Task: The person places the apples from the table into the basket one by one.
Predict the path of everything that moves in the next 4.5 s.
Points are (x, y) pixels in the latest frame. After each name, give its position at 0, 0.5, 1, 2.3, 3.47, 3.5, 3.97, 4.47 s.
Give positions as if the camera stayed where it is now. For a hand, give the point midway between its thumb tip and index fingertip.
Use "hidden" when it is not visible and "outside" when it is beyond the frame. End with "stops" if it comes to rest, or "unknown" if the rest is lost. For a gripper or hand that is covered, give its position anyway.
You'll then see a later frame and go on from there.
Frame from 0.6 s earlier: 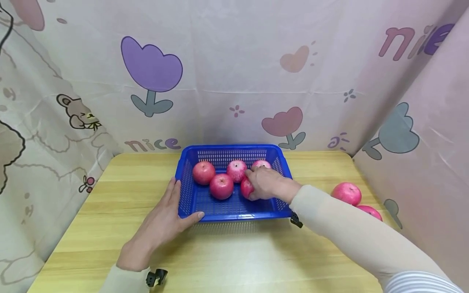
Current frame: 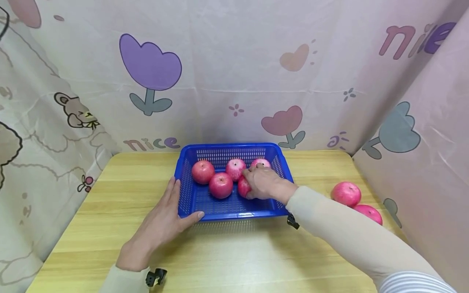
right hand: (241, 187) (241, 187) (244, 185) (244, 185) (242, 185) (242, 185) (243, 184) (250, 176)

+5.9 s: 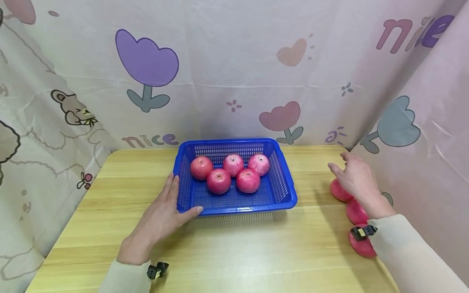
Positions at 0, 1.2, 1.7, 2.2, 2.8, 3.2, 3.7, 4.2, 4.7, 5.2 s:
red apple: (343, 190) (341, 189) (336, 188) (335, 187) (333, 181) (325, 171) (308, 162) (271, 156) (228, 167) (205, 185)
right hand: (334, 159) (340, 184) (333, 184) (330, 182) (329, 176) (321, 167) (302, 157) (265, 152) (219, 164) (194, 182)

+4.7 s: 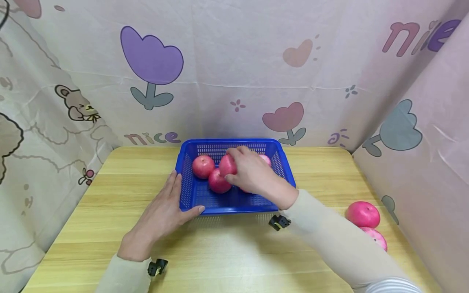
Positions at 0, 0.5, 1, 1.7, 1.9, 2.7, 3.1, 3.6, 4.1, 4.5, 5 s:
red apple: (231, 167) (207, 184) (202, 191) (201, 196) stops
right hand: (222, 164) (196, 181) (192, 190) (189, 198) (189, 198) (190, 194) (190, 194) (188, 194) (190, 199) (196, 191) (203, 180)

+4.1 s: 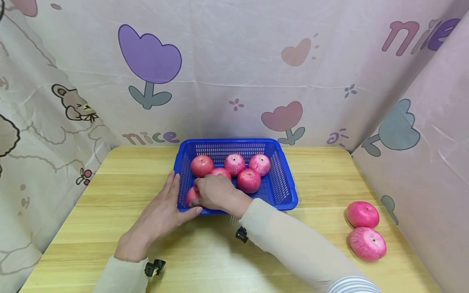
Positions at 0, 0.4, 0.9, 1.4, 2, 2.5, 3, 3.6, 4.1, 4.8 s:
red apple: (362, 215) (362, 215) (362, 215) (362, 215) (362, 215) (362, 215) (362, 215) (362, 215) (356, 211) (339, 200)
right hand: (189, 199) (194, 191) (202, 180) (221, 174) (263, 170) (306, 174) (342, 184) (353, 202) (352, 208) (335, 193)

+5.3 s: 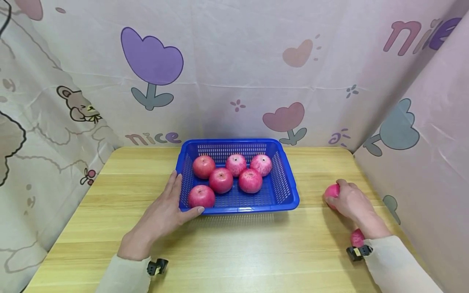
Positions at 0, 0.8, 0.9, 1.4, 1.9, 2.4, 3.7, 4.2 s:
red apple: (337, 197) (315, 170) (306, 167) (267, 168) (242, 183) (236, 192) (235, 195) (236, 196)
right hand: (333, 191) (309, 165) (301, 162) (259, 165) (233, 180) (225, 187) (224, 193) (224, 194)

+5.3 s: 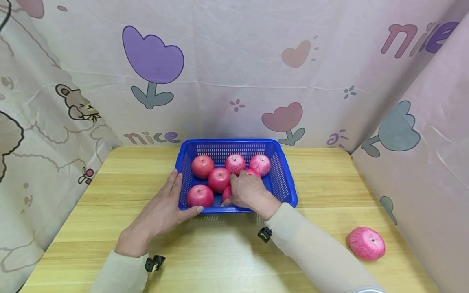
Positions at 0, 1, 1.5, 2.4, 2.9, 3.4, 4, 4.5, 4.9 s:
streaked pink apple: (366, 243) (366, 243) (366, 243) (366, 243) (366, 243) (366, 243) (360, 238) (354, 230) (350, 221)
right hand: (223, 194) (230, 194) (249, 175) (313, 176) (337, 197) unknown

